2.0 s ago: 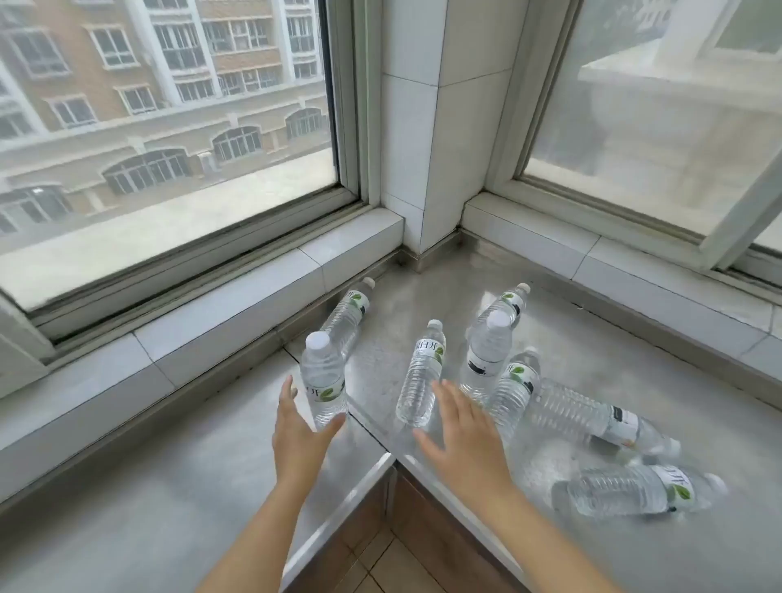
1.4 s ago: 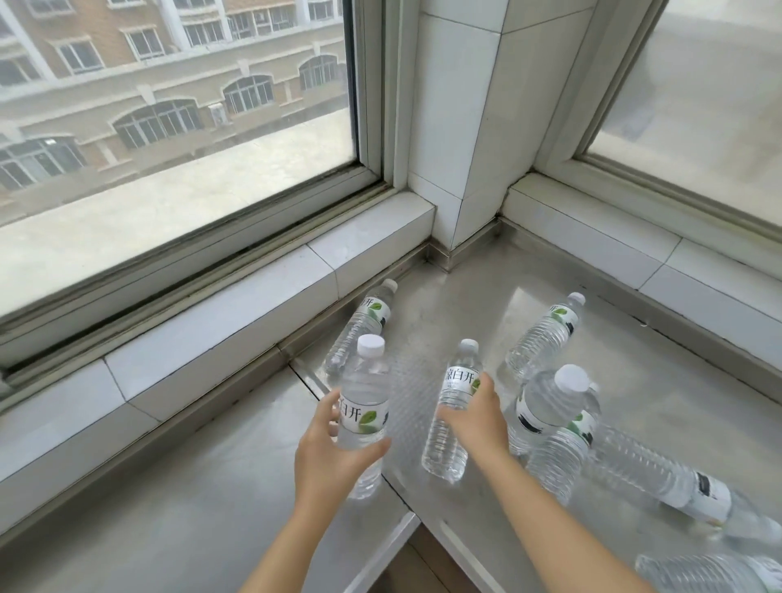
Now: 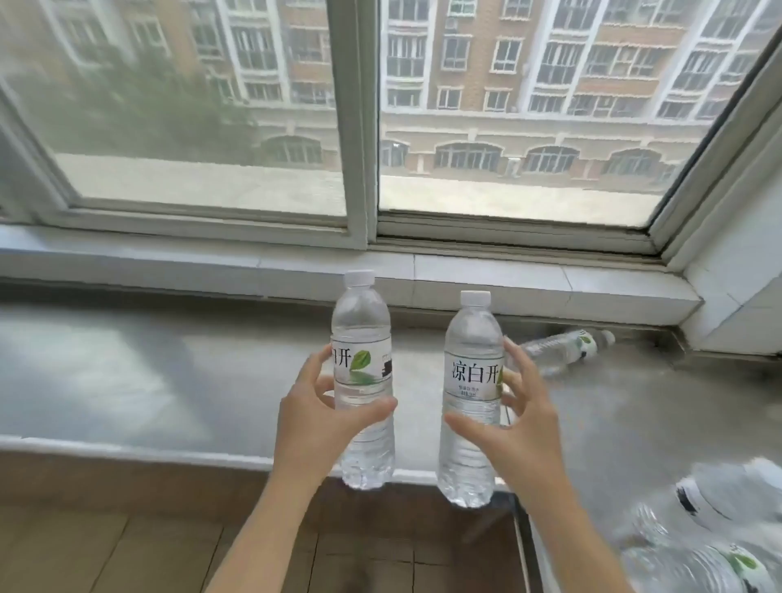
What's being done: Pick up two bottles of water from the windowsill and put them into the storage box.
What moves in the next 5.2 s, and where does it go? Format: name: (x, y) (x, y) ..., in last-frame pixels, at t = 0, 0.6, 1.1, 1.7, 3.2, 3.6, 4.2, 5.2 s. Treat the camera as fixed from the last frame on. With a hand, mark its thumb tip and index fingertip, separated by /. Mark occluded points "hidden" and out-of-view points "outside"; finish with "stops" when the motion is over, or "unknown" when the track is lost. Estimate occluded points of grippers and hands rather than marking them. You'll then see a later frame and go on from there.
clear water bottle with white cap: (363, 381) outside hidden hidden hidden hidden hidden hidden
clear water bottle with white cap: (470, 399) outside hidden hidden hidden hidden hidden hidden
left hand: (394, 401)/(340, 342) outside unknown
right hand: (445, 424)/(495, 343) outside unknown

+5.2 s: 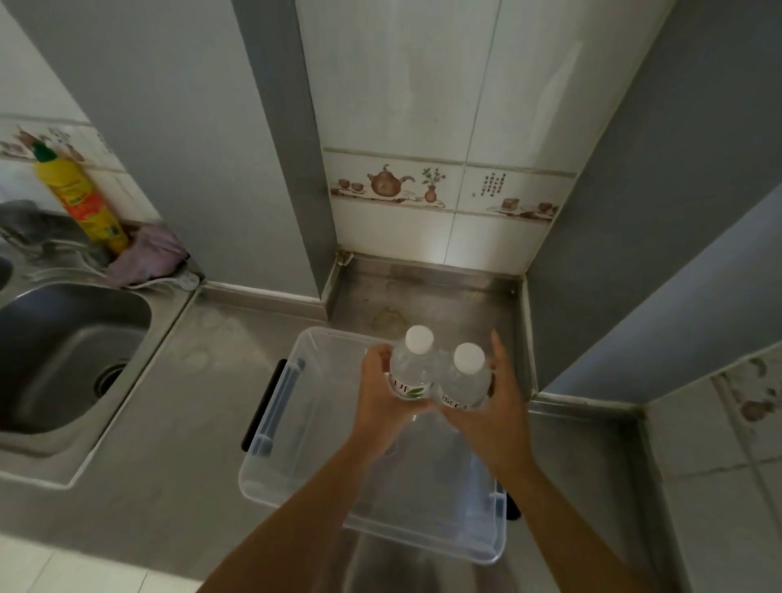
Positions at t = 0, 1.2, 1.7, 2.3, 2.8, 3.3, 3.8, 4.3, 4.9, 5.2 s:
left hand: (439, 409)/(398, 358) (422, 451)/(412, 418) outside unknown
right hand: (430, 402)/(490, 333) (523, 485)/(533, 455) outside unknown

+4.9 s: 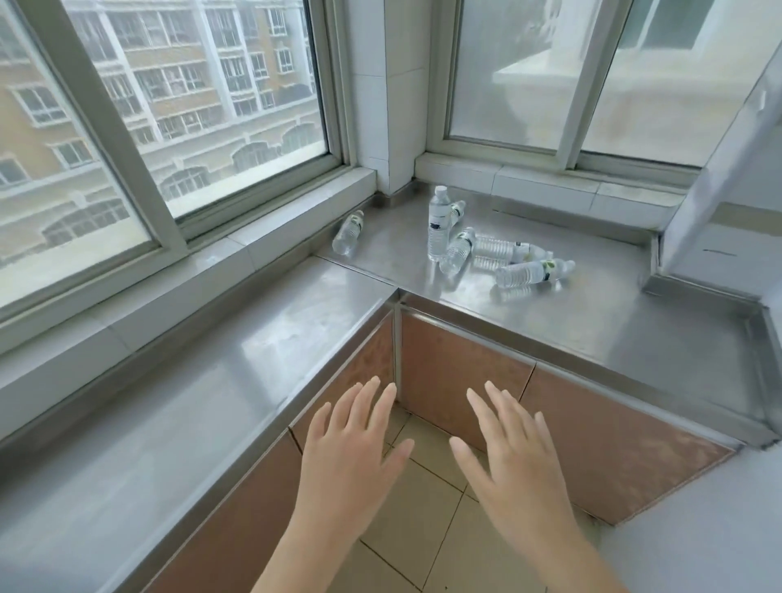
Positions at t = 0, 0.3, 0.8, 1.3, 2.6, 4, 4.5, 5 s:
clear water bottle with white cap: (457, 253) (457, 253) (457, 253) (457, 253) (466, 254) (696, 325) outside hidden
clear water bottle with white cap: (533, 273) (533, 273) (533, 273) (533, 273) (532, 272) outside outside hidden
left hand: (406, 442)/(385, 400) (446, 341)/(425, 321) (501, 258)/(485, 252) (486, 257)/(473, 242) (477, 259)/(456, 243) (661, 353)/(707, 301) outside unknown
right hand: (463, 438)/(472, 383) (489, 333)/(495, 304) (529, 250)/(539, 247) (526, 250)/(538, 246) (506, 265)/(519, 278) (688, 372)/outside outside unknown

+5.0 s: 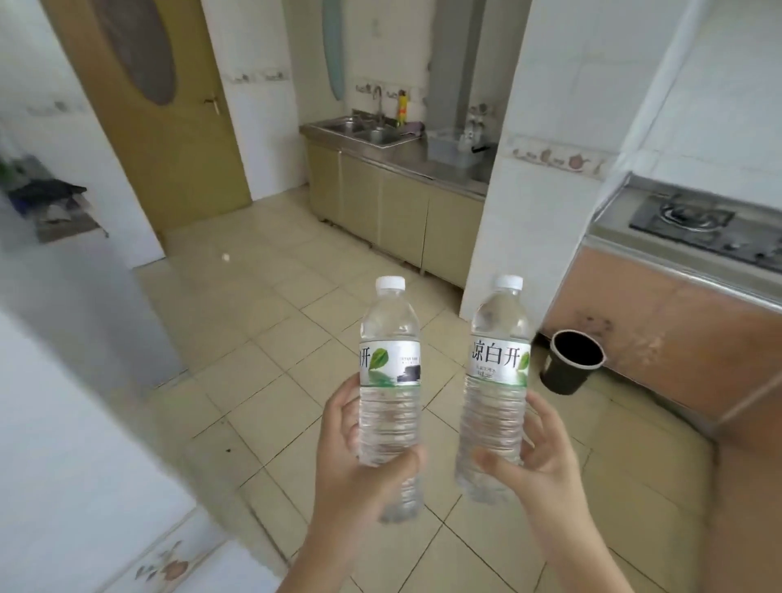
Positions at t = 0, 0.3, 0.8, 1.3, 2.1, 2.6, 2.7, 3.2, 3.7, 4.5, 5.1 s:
clear water bottle with white cap: (390, 399) (447, 306) (460, 199) (434, 145) (432, 113) (437, 104) (442, 105) (465, 119) (465, 132) (465, 142) (465, 142)
clear water bottle with white cap: (495, 390) (528, 315) (499, 208) (461, 157) (451, 119) (454, 109) (460, 109) (479, 119) (474, 130) (475, 142) (474, 140)
left hand: (425, 462)/(374, 383) (470, 354)/(434, 302) (477, 226)/(448, 200) (445, 162)/(425, 146) (440, 123)/(426, 115) (440, 113)/(434, 103) (445, 114)/(442, 104) (466, 123)/(463, 119) (467, 138)/(464, 130) (461, 147)/(463, 140) (460, 147)/(466, 139)
right hand: (471, 465)/(506, 392) (501, 358)/(538, 318) (493, 227)/(504, 211) (458, 173)/(466, 158) (447, 128)/(453, 121) (445, 114)/(458, 114) (449, 114)/(463, 114) (470, 128)/(481, 119) (465, 136)/(475, 127) (466, 144)/(483, 140) (465, 141)/(486, 137)

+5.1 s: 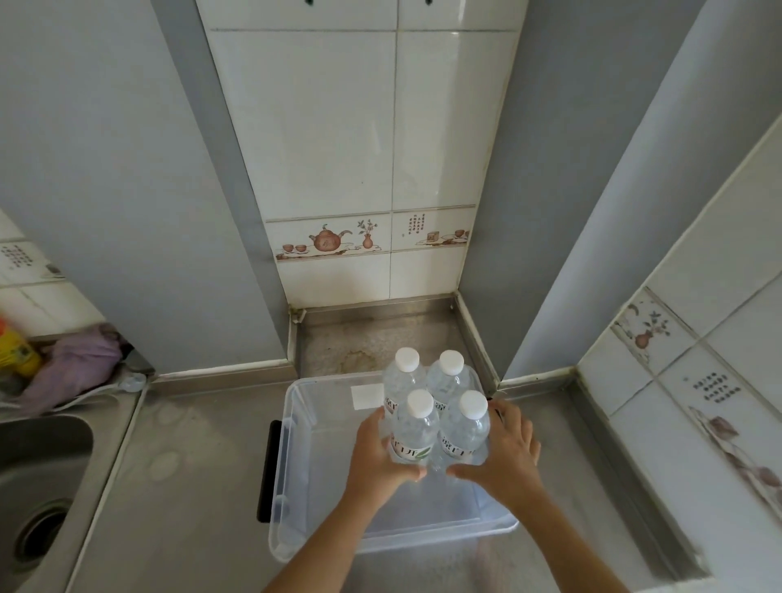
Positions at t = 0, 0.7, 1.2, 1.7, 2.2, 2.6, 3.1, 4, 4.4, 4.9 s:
clear water bottle with white cap: (414, 434) (405, 420) (405, 420) hidden hidden hidden hidden hidden hidden hidden
left hand: (426, 478)/(405, 414) (493, 535)/(458, 445) outside unknown
right hand: (442, 459)/(483, 393) (540, 567)/(566, 502) unknown

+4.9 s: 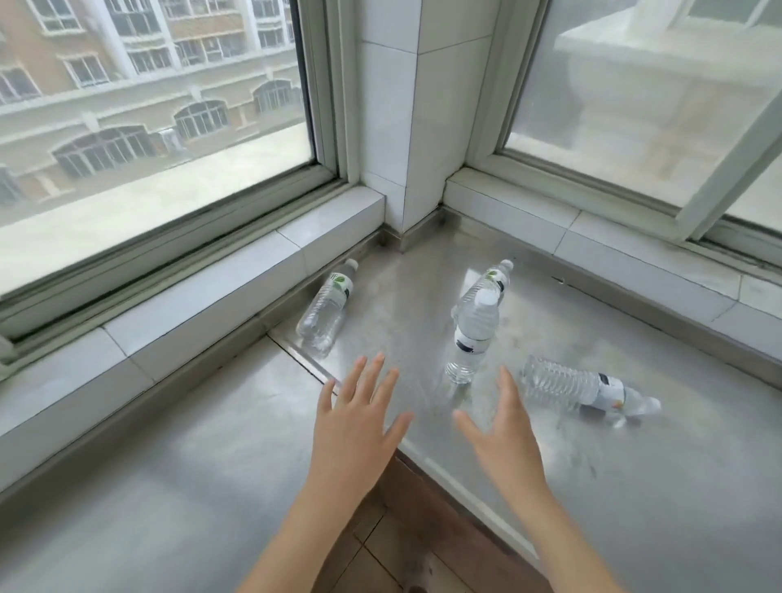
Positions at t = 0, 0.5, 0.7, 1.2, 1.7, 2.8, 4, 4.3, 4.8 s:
clear water bottle with white cap: (328, 304) (328, 304) (336, 293) (338, 303) (266, 377) hidden hidden hidden hidden
clear water bottle with white cap: (472, 336) (476, 341) (474, 339) (454, 326) (407, 360) hidden hidden hidden hidden
left hand: (407, 411)/(390, 379) (376, 334)/(357, 304) (345, 309)/(325, 281) (347, 318)/(327, 289) (319, 399)/(236, 366) unknown
right hand: (453, 410)/(500, 361) (450, 353)/(486, 334) (445, 350)/(479, 330) (433, 351)/(456, 326) (383, 405)/(399, 354) unknown

